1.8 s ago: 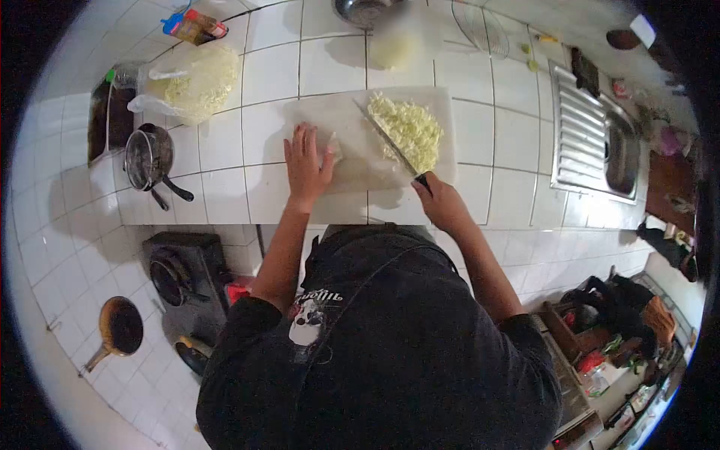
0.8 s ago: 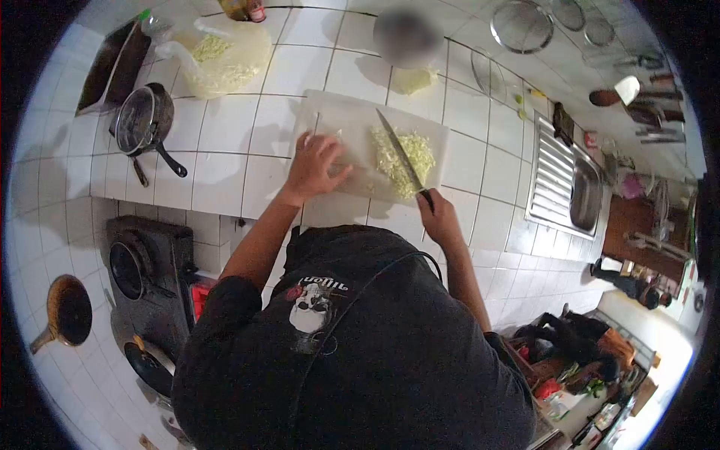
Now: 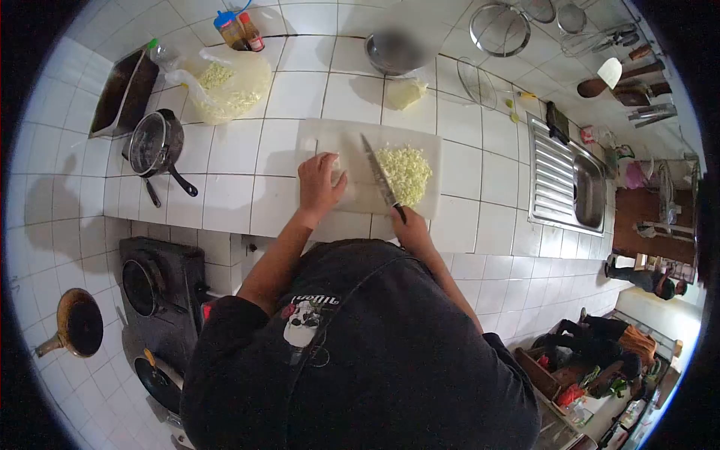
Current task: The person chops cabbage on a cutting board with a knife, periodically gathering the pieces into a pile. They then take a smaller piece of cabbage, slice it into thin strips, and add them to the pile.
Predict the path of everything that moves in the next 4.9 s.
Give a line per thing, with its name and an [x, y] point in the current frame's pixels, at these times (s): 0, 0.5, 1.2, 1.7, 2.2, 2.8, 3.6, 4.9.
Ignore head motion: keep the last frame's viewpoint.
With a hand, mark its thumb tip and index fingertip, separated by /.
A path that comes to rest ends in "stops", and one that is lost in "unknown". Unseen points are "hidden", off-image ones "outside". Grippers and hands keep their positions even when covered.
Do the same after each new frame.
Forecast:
chef's knife with black handle: [384, 180] [356, 187] [408, 176] [422, 207] [416, 186] [415, 218] [418, 199] [455, 212]
small pale cabbage piece: [336, 170] [320, 168] [360, 167] stops
left hand: [345, 171]/[338, 153] [326, 172]/[313, 161] [395, 205]/[415, 188] [392, 185]/[404, 157] [382, 162]/[388, 143] [419, 225]/[428, 197] [405, 195]/[422, 180] [392, 159]/[388, 141]
right hand: [391, 207]/[397, 216] [374, 211]/[381, 220] [411, 209]/[412, 218] [427, 237]/[427, 247] [423, 221]/[421, 233] [416, 230]/[425, 225] [425, 228]/[433, 223] [462, 236]/[466, 235]

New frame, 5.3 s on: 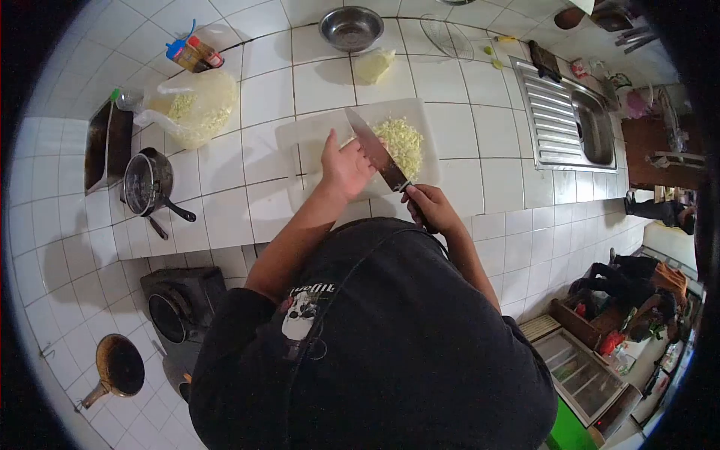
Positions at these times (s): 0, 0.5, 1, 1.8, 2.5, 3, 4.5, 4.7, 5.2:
chef's knife with black handle: [384, 163] [436, 150] [405, 154] [391, 152] [490, 139] [486, 139] [411, 160] [403, 155] [400, 160]
left hand: [333, 122]/[375, 130] [364, 144]/[363, 137] [370, 179]/[366, 171] [372, 202]/[377, 188] [381, 209]/[385, 198] [384, 200]/[381, 196] [393, 126]/[382, 105] [381, 128]/[367, 105] [382, 130]/[370, 106]
right hand: [409, 186]/[405, 200] [422, 194]/[436, 194] [411, 195]/[421, 190] [393, 200]/[404, 193] [465, 158]/[474, 166] [466, 162]/[472, 168] [429, 168]/[434, 164] [422, 161]/[429, 157] [423, 162]/[429, 156]

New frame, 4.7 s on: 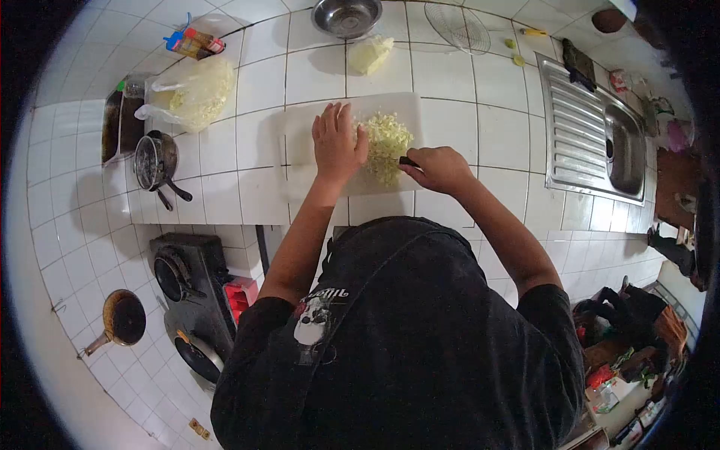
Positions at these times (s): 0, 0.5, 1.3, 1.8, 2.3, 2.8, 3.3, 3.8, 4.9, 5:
chef's knife with black handle: [385, 156] [386, 159] [384, 155] [386, 167] [392, 144] [387, 150] [383, 152] [382, 147] [376, 135] [376, 139]
left hand: [362, 126]/[349, 102] [365, 128]/[352, 102] [370, 129]/[365, 116] [377, 136]/[374, 125] [377, 110]/[370, 89] [367, 115]/[358, 94] [365, 123]/[357, 100] [364, 114]/[354, 94] [355, 100]/[348, 78] [355, 105]/[349, 84]
right hand: [404, 165]/[416, 160] [409, 164]/[420, 157] [409, 160]/[422, 152] [414, 175]/[423, 166] [422, 152]/[437, 147] [416, 156]/[432, 151] [413, 157]/[427, 151] [411, 153]/[424, 147] [405, 143]/[424, 139] [402, 146]/[421, 141]

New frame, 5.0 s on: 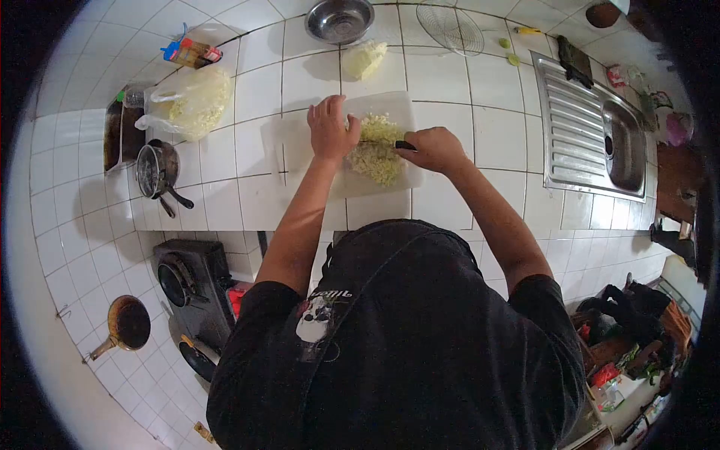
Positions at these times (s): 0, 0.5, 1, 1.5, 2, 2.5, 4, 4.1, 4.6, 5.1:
chef's knife with black handle: [371, 144] [371, 142] [375, 139] [373, 125] [378, 135] [376, 125] [377, 112] [377, 117] [380, 140] [380, 118]
pile of chopped cabbage: [377, 150] [377, 150] [377, 150] [377, 150] [377, 150] [377, 150] [377, 150] [377, 150] [372, 172] [373, 164]
left hand: [350, 111]/[343, 91] [353, 109]/[346, 90] [356, 106]/[350, 88] [355, 91]/[348, 73] [355, 103]/[349, 84] [355, 94]/[352, 77] [352, 83]/[345, 64] [351, 86]/[345, 68] [356, 106]/[350, 86] [302, 164]/[290, 151]
right hand: [397, 150]/[416, 145] [397, 151]/[412, 144] [395, 147]/[414, 143] [396, 135]/[415, 132] [395, 144]/[414, 141] [396, 132]/[414, 131] [396, 117]/[414, 113] [397, 123]/[414, 119] [399, 148]/[416, 146] [406, 128]/[424, 127]

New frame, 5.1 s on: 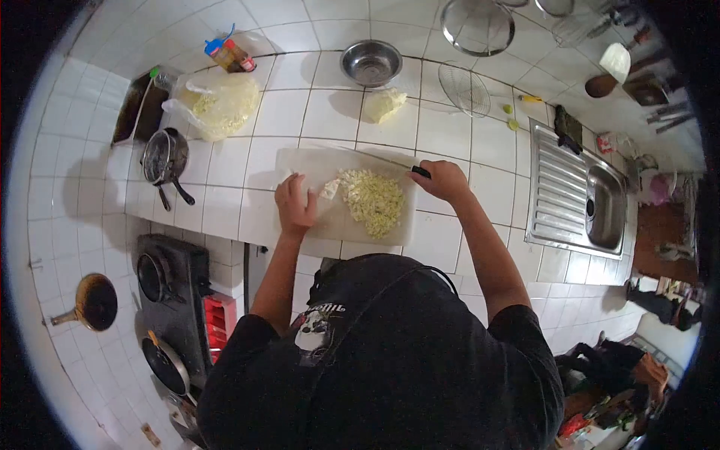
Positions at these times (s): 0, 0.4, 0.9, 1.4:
chef's knife with black handle: [389, 161] [378, 183] [379, 186] [360, 200]
small pale cabbage piece: [330, 189] [330, 189] [342, 189] [322, 204]
left hand: [310, 188]/[302, 173] [320, 202]/[308, 187] [347, 193]/[340, 177] [330, 201]/[322, 184]
right hand: [411, 174]/[426, 175] [398, 197]/[416, 196] [400, 210]/[413, 213] [378, 227]/[389, 230]

